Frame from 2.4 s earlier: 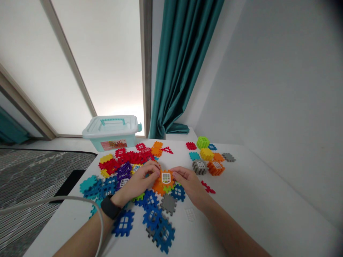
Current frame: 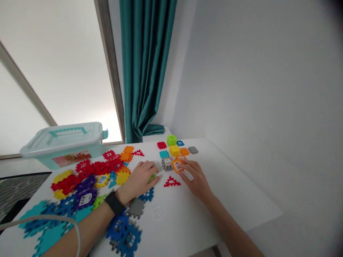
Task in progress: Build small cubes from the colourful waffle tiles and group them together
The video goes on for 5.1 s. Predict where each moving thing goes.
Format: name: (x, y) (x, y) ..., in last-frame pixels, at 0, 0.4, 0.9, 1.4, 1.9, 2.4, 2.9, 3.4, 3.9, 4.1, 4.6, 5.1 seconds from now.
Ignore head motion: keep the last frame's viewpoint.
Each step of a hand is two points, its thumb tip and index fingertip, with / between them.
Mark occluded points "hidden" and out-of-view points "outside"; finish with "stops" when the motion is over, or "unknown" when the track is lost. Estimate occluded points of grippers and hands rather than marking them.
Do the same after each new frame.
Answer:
orange tile with white window: (178, 166) (184, 158) stops
right hand: (180, 173)/(177, 166) (186, 163)/(183, 158) (184, 162)/(182, 159) (185, 163)/(181, 159) (186, 164)/(183, 157) (190, 166)/(185, 158) stops

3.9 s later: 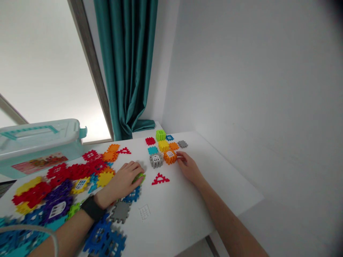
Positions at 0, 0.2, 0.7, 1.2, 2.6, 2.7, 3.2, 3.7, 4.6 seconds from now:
left hand: (143, 177)/(143, 176) (143, 177)/(143, 176) (143, 177)/(143, 176) (143, 177)/(143, 176) (143, 178)/(143, 176) (143, 178)/(143, 176) (143, 178)/(143, 176) (143, 178)/(144, 176) (102, 180)/(106, 177)
right hand: (179, 161)/(175, 153) (179, 161)/(175, 153) (178, 161)/(175, 154) (178, 160)/(176, 152) (175, 160)/(172, 156) (175, 160)/(172, 156) (175, 159)/(171, 156) (175, 159)/(173, 154) (125, 175)/(119, 175)

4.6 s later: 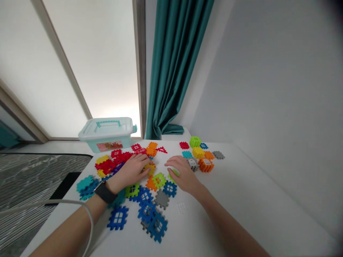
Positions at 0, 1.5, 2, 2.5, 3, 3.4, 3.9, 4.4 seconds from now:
right hand: (169, 170)/(164, 168) (161, 169)/(159, 161) (161, 170)/(159, 160) (158, 172)/(157, 170) (158, 172)/(156, 168) (159, 171)/(155, 167) (159, 176)/(154, 166) (160, 175)/(155, 168)

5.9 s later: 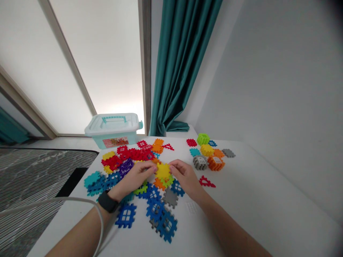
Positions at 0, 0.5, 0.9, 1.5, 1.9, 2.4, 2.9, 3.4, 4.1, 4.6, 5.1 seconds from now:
solid yellow waffle tile: (163, 171) (164, 172) (164, 169) (162, 166) (163, 166) (174, 163) (197, 160) (212, 146) (208, 148) stops
left hand: (158, 168)/(154, 177) (158, 168)/(155, 177) (161, 171)/(159, 172) (158, 173)/(157, 164) (160, 173)/(157, 164) (171, 171)/(167, 163) (195, 167)/(192, 160) (191, 160)/(193, 155) (189, 162)/(191, 158) stops
right hand: (169, 167)/(167, 170) (169, 166)/(168, 170) (171, 170)/(166, 170) (167, 174)/(164, 166) (168, 174)/(167, 165) (179, 171)/(176, 164) (201, 167)/(198, 161) (218, 152)/(216, 147) (214, 152)/(212, 148) (213, 152)/(208, 148) (212, 152)/(208, 147)

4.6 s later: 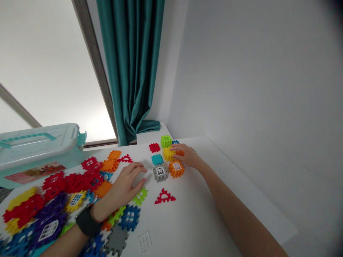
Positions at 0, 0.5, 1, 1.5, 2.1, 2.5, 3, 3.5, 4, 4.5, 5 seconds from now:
left hand: (144, 179)/(147, 173) (144, 180)/(147, 174) (144, 180)/(147, 174) (144, 181)/(147, 175) (144, 182)/(148, 176) (144, 182)/(147, 176) (144, 182)/(148, 176) (140, 175)/(143, 172) (108, 188)/(112, 184) (64, 203)/(72, 200) (68, 201)/(76, 192)
right hand: (174, 155)/(170, 152) (174, 155)/(170, 151) (173, 155)/(169, 152) (173, 156)/(169, 152) (176, 154)/(171, 153) (177, 154)/(171, 154) (176, 152)/(171, 153) (161, 164)/(155, 165) (132, 181)/(126, 183) (110, 204)/(101, 204) (97, 191)/(98, 185)

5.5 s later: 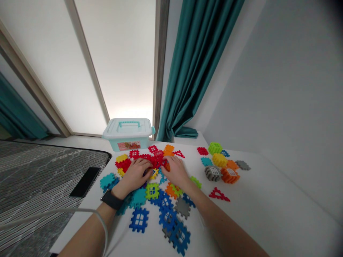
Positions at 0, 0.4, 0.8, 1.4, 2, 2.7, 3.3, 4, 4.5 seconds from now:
red window waffle tile: (158, 162) (160, 166) (161, 166) (161, 166) (164, 171) (168, 172) (166, 168) (166, 168) (169, 174)
solid orange waffle tile: (167, 168) (171, 171) (169, 172) (179, 170) (178, 175) (178, 175) (178, 175) (178, 175) hidden
left hand: (152, 171)/(154, 170) (157, 173)/(161, 166) (163, 173)/(166, 163) (159, 167)/(158, 168) (163, 171)/(162, 170) (165, 179)/(166, 166) (164, 176)/(164, 163) (159, 173)/(163, 162) (163, 173)/(164, 176)
right hand: (163, 167)/(162, 162) (171, 169)/(171, 162) (170, 176)/(166, 171) (176, 171)/(173, 165) (174, 174)/(171, 166) (176, 172)/(172, 165) (174, 177)/(169, 168) (174, 176)/(170, 169) (177, 173)/(173, 174)

